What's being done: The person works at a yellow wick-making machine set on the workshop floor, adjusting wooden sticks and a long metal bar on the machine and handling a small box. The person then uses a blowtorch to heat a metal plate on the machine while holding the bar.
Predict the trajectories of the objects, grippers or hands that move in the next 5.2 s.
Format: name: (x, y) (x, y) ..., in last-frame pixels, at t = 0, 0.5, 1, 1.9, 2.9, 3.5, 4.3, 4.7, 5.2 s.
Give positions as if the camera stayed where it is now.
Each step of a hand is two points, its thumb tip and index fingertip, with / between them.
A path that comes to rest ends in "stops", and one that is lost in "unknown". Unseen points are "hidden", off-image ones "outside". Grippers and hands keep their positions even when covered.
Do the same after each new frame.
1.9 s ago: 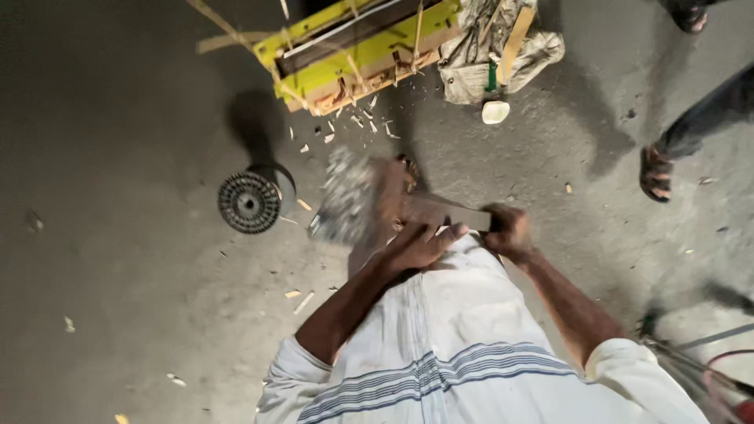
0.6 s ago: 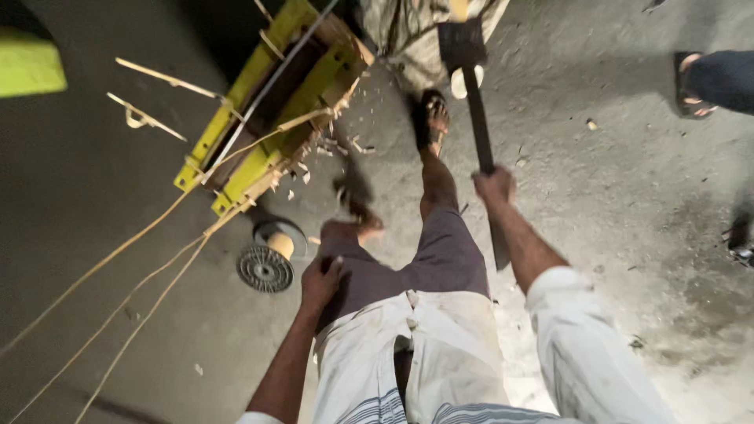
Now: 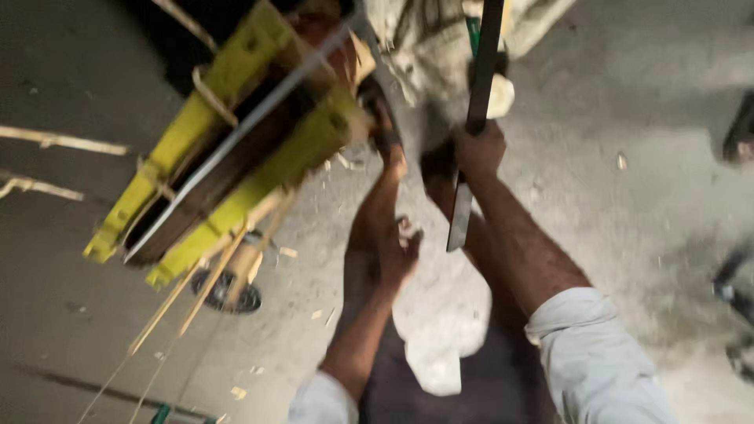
long-handled square metal plate: (489, 35) (441, 64) (442, 58) (400, 109) stops
teal-handled metal shears: hidden hidden hidden outside outside (471, 230) (319, 26) (307, 30) (313, 15)
left hand: (426, 221)/(409, 205) (472, 203)/(452, 186) (465, 203)/(447, 186) (459, 138)/(448, 124) (454, 121)/(417, 106) (460, 228)/(464, 216) (272, 148)/(224, 129) (282, 152)/(247, 132) (286, 147)/(249, 131)
right hand: (450, 116)/(470, 114) (412, 107)/(432, 110) (425, 139)/(443, 129) outside (503, 1)/outside (518, 254)/(511, 222) outside (366, 10)/outside outside

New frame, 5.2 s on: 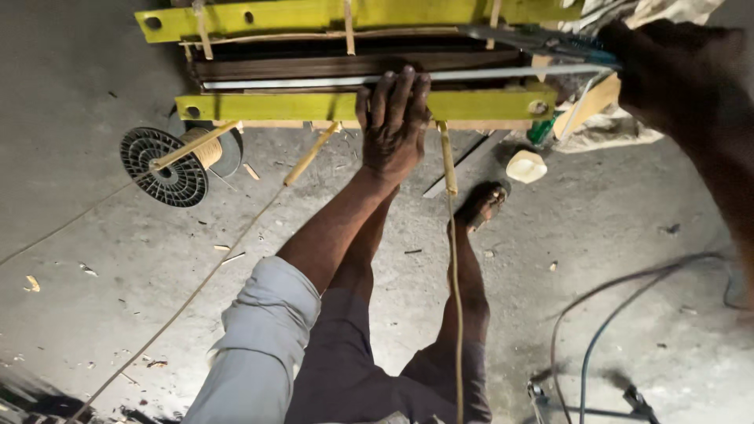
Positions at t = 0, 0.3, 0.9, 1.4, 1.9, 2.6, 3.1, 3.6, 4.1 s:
teal-handled metal shears: (548, 45) (542, 51) (548, 47) (459, 41) (436, 35) (426, 53) (449, 68) (498, 183) (384, 233)
left hand: (427, 113)/(426, 80) (429, 110)/(429, 78) (435, 106)/(437, 71) (434, 104)/(438, 66) (434, 112)/(440, 77) (435, 109)/(442, 71) (365, 114)/(355, 90) (346, 58)/(351, 37) (347, 55)/(344, 55)
right hand: (611, 59)/(611, 31) (613, 67)/(604, 41) (621, 56)/(608, 28) (527, 58)/(507, 33) (508, 52)/(495, 34) (502, 65)/(491, 38) (501, 86)/(487, 64) (502, 225)/(505, 211) (382, 279)/(394, 274)

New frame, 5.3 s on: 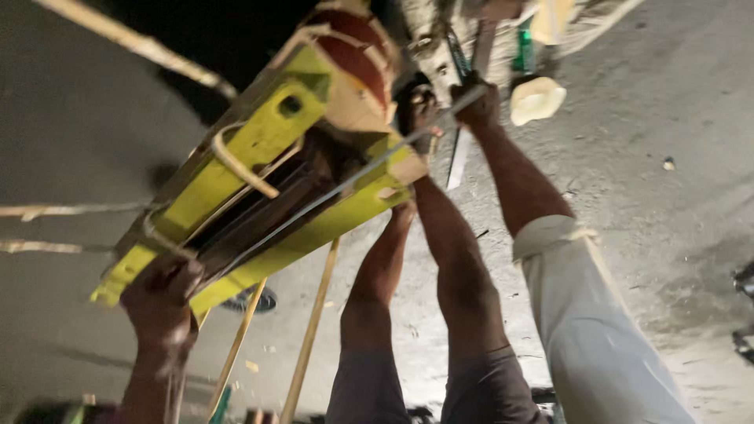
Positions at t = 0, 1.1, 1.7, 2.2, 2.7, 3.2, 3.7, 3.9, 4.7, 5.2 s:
teal-handled metal shears: (457, 53) (452, 161) (445, 235) (440, 225) (435, 224) (438, 244) (440, 235) (431, 229) (425, 262) (421, 261)
left hand: (195, 266)/(184, 258) (169, 266)/(184, 244) (183, 244)/(189, 227) (180, 246)/(182, 232) (192, 243)/(181, 230) (192, 222)/(184, 204) (213, 230)/(185, 207) (211, 226)/(186, 205) (208, 224)/(190, 199) (238, 201)/(231, 191)
right hand: (439, 79)/(454, 77) (444, 168)/(443, 168) (430, 261)/(427, 272) (426, 262)/(427, 272) (421, 264)/(425, 275) (422, 277)/(424, 287) (429, 270)/(434, 279) (422, 264)/(429, 274) (409, 289)/(418, 299) (405, 289)/(413, 300)

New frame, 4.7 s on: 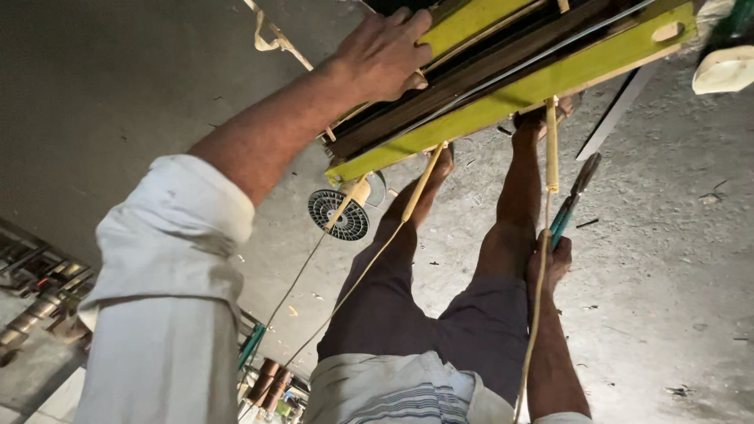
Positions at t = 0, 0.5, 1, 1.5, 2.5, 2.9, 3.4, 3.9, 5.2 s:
teal-handled metal shears: (573, 200) (567, 198) (550, 208) (528, 217) (527, 212) (534, 213) (542, 205) (540, 215) (654, 90)
left hand: (418, 86)/(414, 58) (421, 91)/(419, 79) (353, 120)/(368, 101) (333, 134)/(339, 121) (331, 141)/(334, 122) (329, 122)/(331, 102) (337, 120)/(335, 105) (332, 113)/(334, 99) (324, 296)/(324, 269)
right hand: (548, 223)/(549, 238) (542, 223)/(544, 238) (528, 229)/(530, 243) (507, 242)/(512, 250) (501, 241)/(506, 250) (511, 238)/(515, 247) (520, 231)/(523, 240) (522, 233)/(525, 235) (627, 118)/(636, 129)

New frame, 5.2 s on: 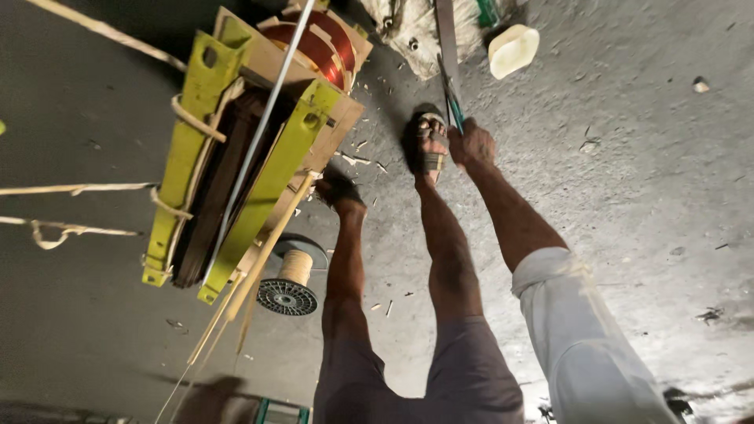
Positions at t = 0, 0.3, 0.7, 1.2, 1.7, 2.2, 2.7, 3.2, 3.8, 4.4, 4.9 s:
long-handled square metal plate: (445, 24) (445, 24) (445, 24) (455, 59) (480, 342) (447, 414) (461, 371) (507, 332) (472, 195) (208, 115) (255, 191)
teal-handled metal shears: (450, 92) (429, 62) (409, 56) stops
left hand: (253, 399)/(245, 372) (367, 287)/(356, 278) (401, 194)/(387, 192) (398, 284)/(384, 276) (376, 357)/(360, 341) (313, 382)/(307, 379) outside (180, 411)/(154, 401) unknown
right hand: (445, 122)/(463, 125) (421, 81)/(432, 75) (440, 97)/(461, 65) (478, 141)/(478, 133) (509, 349)/(489, 336) (480, 392)/(482, 369) (508, 378)/(520, 367) (527, 358)/(537, 345) (549, 282)/(568, 238) (291, 100)/(249, 92) (273, 181)/(228, 177)

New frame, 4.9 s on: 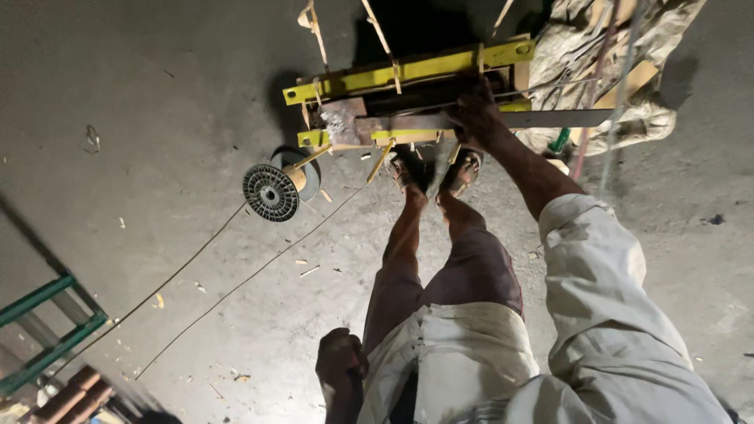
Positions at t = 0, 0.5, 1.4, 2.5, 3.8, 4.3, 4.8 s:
long-handled square metal plate: (406, 122) (418, 118) (442, 92) stops
small yellow matchbox: (350, 359) (365, 302) (373, 311) (403, 311) (505, 362) (478, 347) (432, 313)
matchstick: hidden hidden hidden (394, 348) (520, 366) outside outside
left hand: (347, 344)/(347, 330) (352, 300)/(358, 276) (364, 292)/(381, 287) (397, 325)/(418, 301) (491, 391)/(517, 304) (468, 368)/(491, 313) (424, 333)/(435, 289)
right hand: (448, 130)/(433, 107) (464, 124)/(462, 106) (392, 341)/(388, 346) (406, 367)/(411, 360) (550, 385)/(551, 373) outside outside

